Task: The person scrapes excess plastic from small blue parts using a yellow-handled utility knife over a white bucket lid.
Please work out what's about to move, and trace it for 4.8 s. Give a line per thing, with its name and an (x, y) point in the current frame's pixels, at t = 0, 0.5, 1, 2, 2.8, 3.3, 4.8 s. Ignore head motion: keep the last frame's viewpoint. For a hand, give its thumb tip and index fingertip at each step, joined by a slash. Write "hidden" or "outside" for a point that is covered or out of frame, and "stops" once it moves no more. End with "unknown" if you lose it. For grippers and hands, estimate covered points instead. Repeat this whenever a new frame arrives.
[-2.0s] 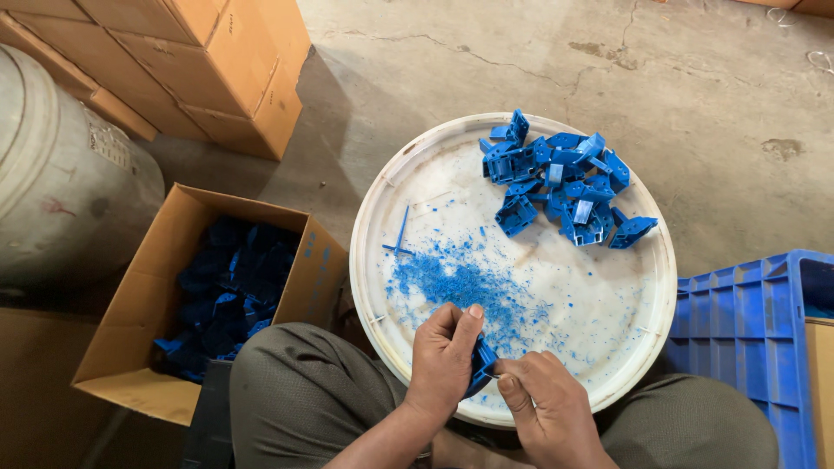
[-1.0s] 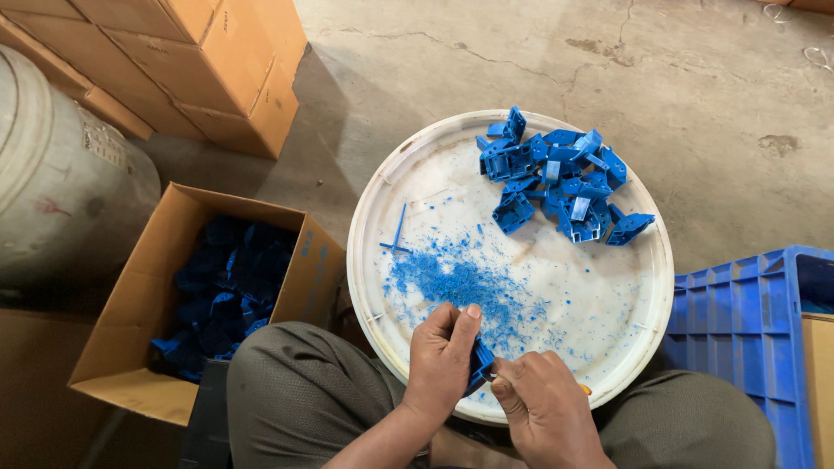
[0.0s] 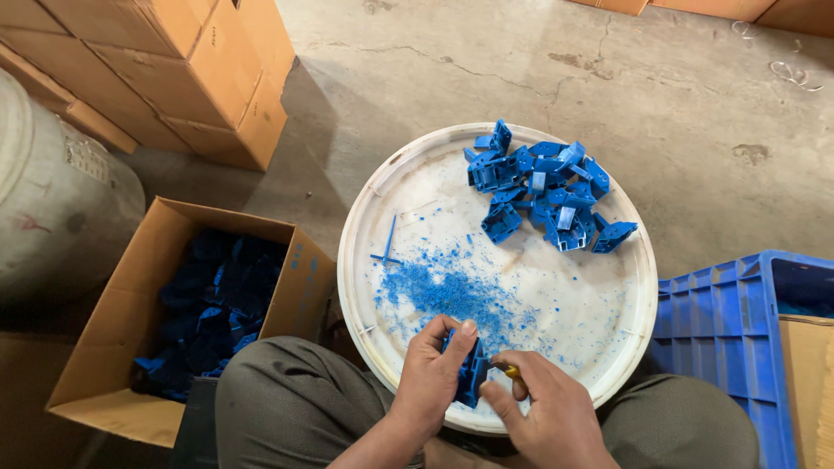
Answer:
small blue plastic part: (469, 371) (472, 374) (472, 377) (465, 366) (464, 367) (466, 370) (462, 352)
yellow-handled utility knife: (513, 373) (504, 374) (499, 378) (497, 393) (498, 388) (500, 391) (494, 394)
left hand: (470, 324)/(470, 344) (476, 332)/(471, 354) (477, 332)/(471, 354) (465, 321)/(461, 344) (464, 321)/(461, 343) (465, 321)/(463, 342) (431, 313)/(445, 329)
right hand: (484, 386)/(497, 356) (461, 413)/(491, 369) (450, 431)/(489, 370) (453, 409)/(481, 390) (453, 409)/(485, 388) (453, 411)/(492, 391) (466, 389)/(491, 399)

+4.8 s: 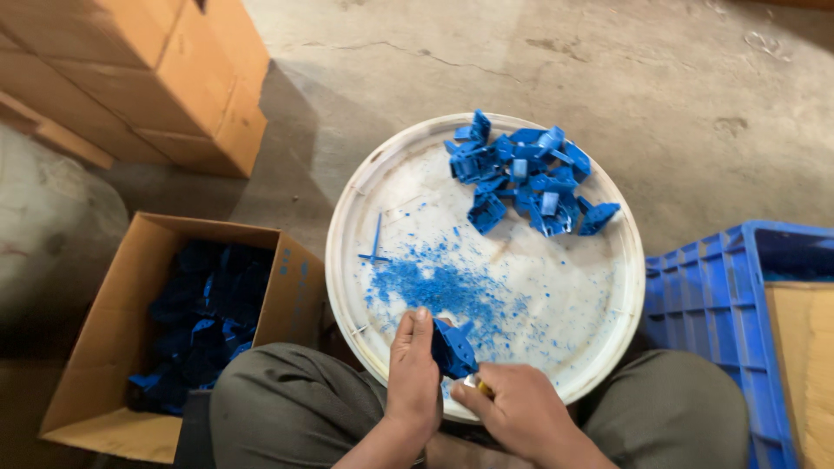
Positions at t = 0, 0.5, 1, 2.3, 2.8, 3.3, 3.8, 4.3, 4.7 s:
small blue plastic part: (452, 349) (459, 369) (458, 366) (457, 361) stops
yellow-handled utility knife: (486, 388) (487, 349) (486, 359) (500, 373) (487, 387) (492, 374) (496, 371) (501, 380) (504, 388)
left hand: (420, 312)/(435, 327) (450, 315)/(453, 334) (448, 316)/(451, 334) (443, 312)/(445, 336) (451, 314)/(451, 333) (445, 315)/(447, 330) (422, 318)/(443, 332) (432, 319)/(446, 342) (430, 318)/(442, 341)
right hand: (459, 386)/(484, 394) (478, 341)/(491, 344) (475, 359)/(487, 359) (453, 396)/(479, 365) (452, 396)/(488, 398) (455, 398)/(479, 373) (454, 396)/(478, 364) (461, 400)/(490, 380) (460, 401)/(491, 391)

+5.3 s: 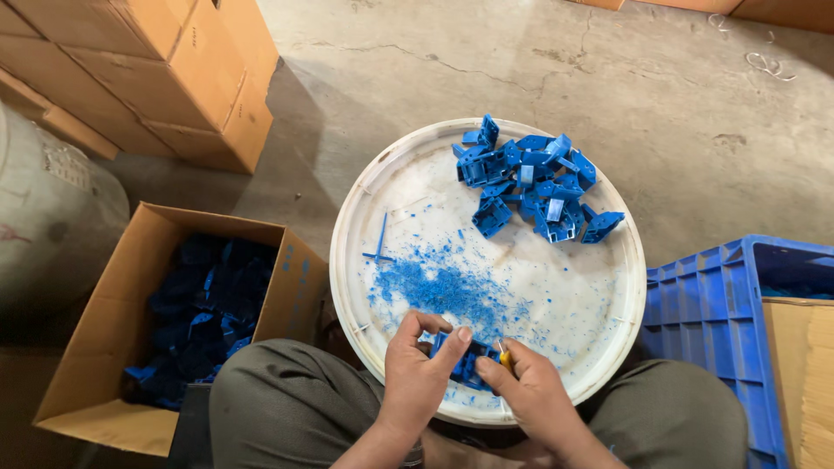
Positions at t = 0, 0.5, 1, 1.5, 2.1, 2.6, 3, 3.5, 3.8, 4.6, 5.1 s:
small blue plastic part: (467, 362) (469, 372) (471, 385) (470, 384) (464, 374) (466, 373) (461, 360) (467, 370) (467, 373) (460, 366) (463, 361)
yellow-handled utility knife: (504, 360) (499, 362) (500, 372) (497, 386) (495, 385) (493, 358) (504, 369) (505, 355) (500, 364) (504, 365) (497, 367)
left hand: (464, 330)/(450, 334) (465, 336)/(467, 351) (471, 343)/(465, 360) (470, 341)/(462, 359) (459, 333)/(456, 353) (459, 333)/(455, 353) (447, 320)/(442, 324) (448, 331)/(461, 351) (450, 330)/(464, 352) (436, 328)/(448, 358) (441, 332)/(452, 362)
right hand: (480, 365)/(486, 369) (465, 407)/(486, 368) (462, 435)/(498, 384) (454, 418)/(492, 393) (458, 411)/(491, 388) (451, 409)/(476, 346) (475, 383)/(482, 357) (462, 391)/(491, 354) (459, 392)/(500, 376) (466, 387)/(499, 374) (455, 386)/(494, 362)

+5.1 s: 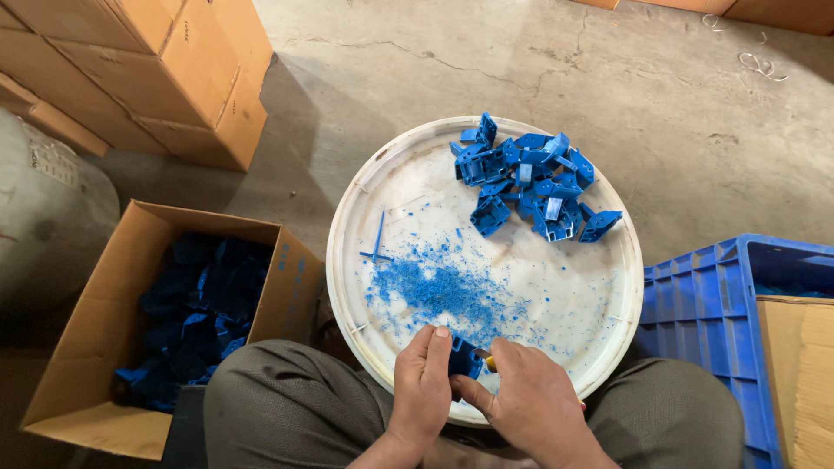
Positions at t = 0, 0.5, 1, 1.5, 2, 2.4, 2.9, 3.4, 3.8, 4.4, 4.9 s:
small blue plastic part: (463, 360) (464, 360) (462, 361) (456, 348) (459, 348) (459, 345) (455, 371) (459, 374) (458, 378) (457, 373) (460, 371)
yellow-handled utility knife: (496, 365) (494, 370) (488, 378) (492, 367) (492, 372) (492, 374) (497, 363) (490, 369) (483, 367) (483, 383) (486, 375)
left hand: (440, 330)/(451, 361) (443, 330)/(452, 361) (440, 326)/(450, 358) (447, 355)/(447, 349) (449, 355)/(446, 346) (449, 343)/(449, 339) (442, 326)/(453, 347) (451, 333)/(458, 355) stops
right hand: (455, 385)/(493, 360) (457, 385)/(491, 368) (457, 385)/(488, 385) (456, 385)/(486, 373) (455, 377)/(491, 379) (460, 376)/(492, 382) (453, 403)/(488, 365) (445, 418)/(478, 369) (443, 427)/(478, 368) (441, 415)/(476, 380) (443, 413)/(483, 374)

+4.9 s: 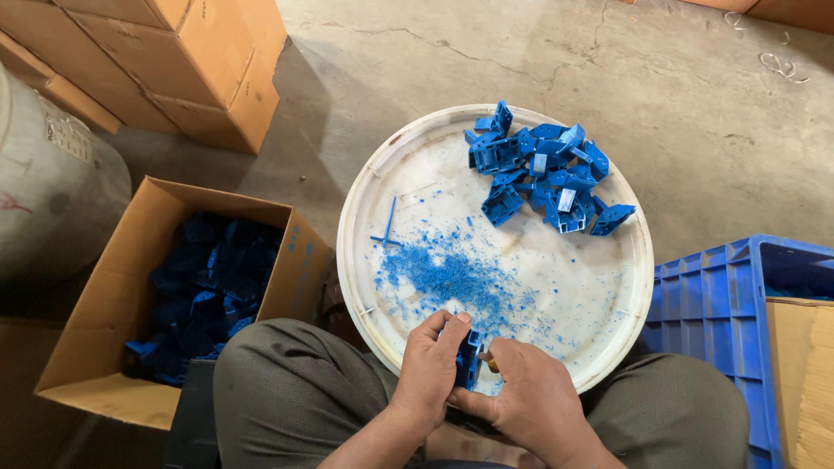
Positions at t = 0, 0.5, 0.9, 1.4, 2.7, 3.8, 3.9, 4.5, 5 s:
small blue plastic part: (468, 358) (467, 356) (467, 355) (466, 344) (453, 338) (463, 356) (464, 357) (457, 344) (460, 347)
yellow-handled utility knife: (494, 363) (492, 356) (493, 362) (492, 370) (492, 364) (491, 337) (492, 339) (498, 362) (497, 359)
left hand: (463, 315)/(466, 338) (461, 313)/(465, 335) (460, 311)/(464, 333) (456, 302)/(458, 322) (427, 316)/(436, 312) (451, 308)/(460, 323) (451, 309)/(459, 324) (449, 306)/(447, 318) (453, 304)/(448, 323)
right hand: (450, 399)/(491, 362) (450, 396)/(493, 359) (451, 396)/(492, 368) (453, 383)/(487, 371) (457, 363)/(491, 369) (483, 331)/(494, 332) (483, 332)/(494, 334) (474, 382)/(484, 349) (461, 380)/(485, 352)

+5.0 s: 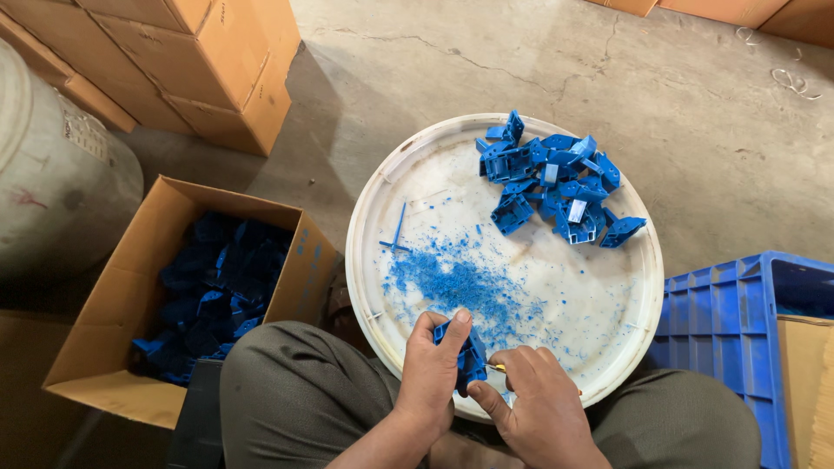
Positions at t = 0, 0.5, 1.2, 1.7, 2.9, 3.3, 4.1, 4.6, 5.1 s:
yellow-handled utility knife: (506, 369) (505, 367) (504, 368) (501, 370) (523, 375) (512, 379) (508, 379) (521, 376) (516, 382)
left hand: (462, 312)/(456, 330) (462, 311)/(456, 332) (462, 310)/(458, 329) (472, 312)/(460, 329) (472, 316)/(462, 335) (472, 316)/(465, 337) (478, 323)/(472, 345) (476, 324)/(468, 344) (482, 328)/(471, 343)
right hand: (469, 389)/(493, 361) (470, 386)/(495, 365) (471, 386)/(497, 368) (470, 385)/(494, 368) (469, 403)/(497, 371) (470, 397)/(497, 373) (468, 400)/(504, 383) (467, 403)/(503, 375) (464, 408)/(500, 389)

